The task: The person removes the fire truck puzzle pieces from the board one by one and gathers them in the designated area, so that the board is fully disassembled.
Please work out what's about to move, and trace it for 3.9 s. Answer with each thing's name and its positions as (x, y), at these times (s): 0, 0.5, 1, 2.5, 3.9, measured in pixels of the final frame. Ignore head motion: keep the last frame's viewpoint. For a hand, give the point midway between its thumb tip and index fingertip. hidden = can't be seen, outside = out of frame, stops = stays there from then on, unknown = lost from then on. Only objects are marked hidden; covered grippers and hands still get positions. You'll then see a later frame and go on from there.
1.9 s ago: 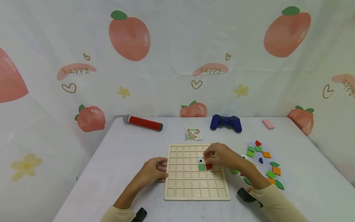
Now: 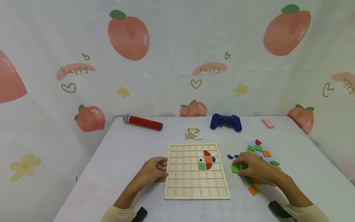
light green square tile: (236, 169) (234, 167) (222, 162) (200, 153) (200, 153)
right hand: (233, 173) (232, 170) (220, 163) (199, 154) (213, 154)

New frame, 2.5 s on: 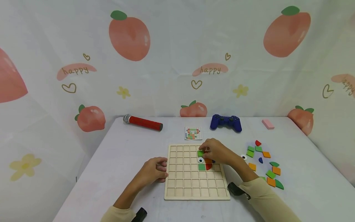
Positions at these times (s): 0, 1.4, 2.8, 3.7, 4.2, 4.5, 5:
light green square tile: (244, 166) (244, 166) (244, 166) (245, 165) (233, 161) (221, 160) (206, 156)
right hand: (199, 154) (213, 154) (244, 168) (244, 168) (232, 164) (220, 160) (204, 158)

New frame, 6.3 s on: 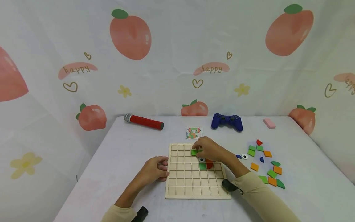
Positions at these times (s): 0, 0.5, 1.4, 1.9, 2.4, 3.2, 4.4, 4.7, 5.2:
light green square tile: (264, 179) (264, 179) (264, 179) (264, 179) (264, 179) (265, 180) (239, 167) (221, 162) (201, 155)
right hand: (192, 154) (193, 154) (223, 159) (240, 165) (254, 175) (263, 182) (237, 170) (220, 163) (200, 158)

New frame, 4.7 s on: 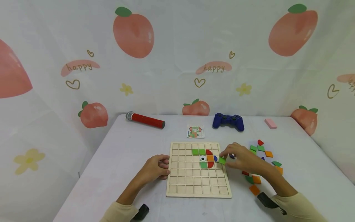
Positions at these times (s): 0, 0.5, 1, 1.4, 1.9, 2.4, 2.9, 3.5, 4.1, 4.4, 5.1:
light green square tile: (222, 161) (202, 154) (193, 152) (190, 150) stops
right hand: (221, 162) (201, 157) (192, 154) (187, 152) (186, 153) (186, 154) (193, 149) (214, 143) (235, 137) (247, 137) (260, 143)

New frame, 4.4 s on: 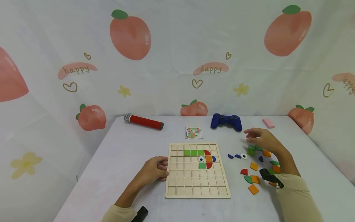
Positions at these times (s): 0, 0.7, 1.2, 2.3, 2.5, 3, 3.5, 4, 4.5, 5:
red quarter-circle tile: hidden (258, 142) (260, 144) (256, 140) (247, 139) (224, 141) (202, 146) (188, 150) (182, 151) (180, 152)
right hand: (245, 137) (258, 142) (260, 143) (254, 143) (246, 143) (222, 143) (201, 148) (186, 152) (181, 153) (179, 154)

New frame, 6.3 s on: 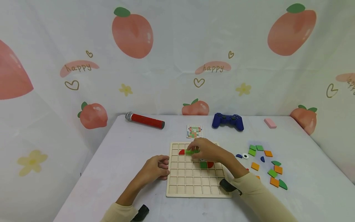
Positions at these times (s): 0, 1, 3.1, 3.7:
orange square tile: (268, 153) hidden (270, 154) (250, 153)
right hand: (188, 155) (238, 154) (270, 156) (248, 155)

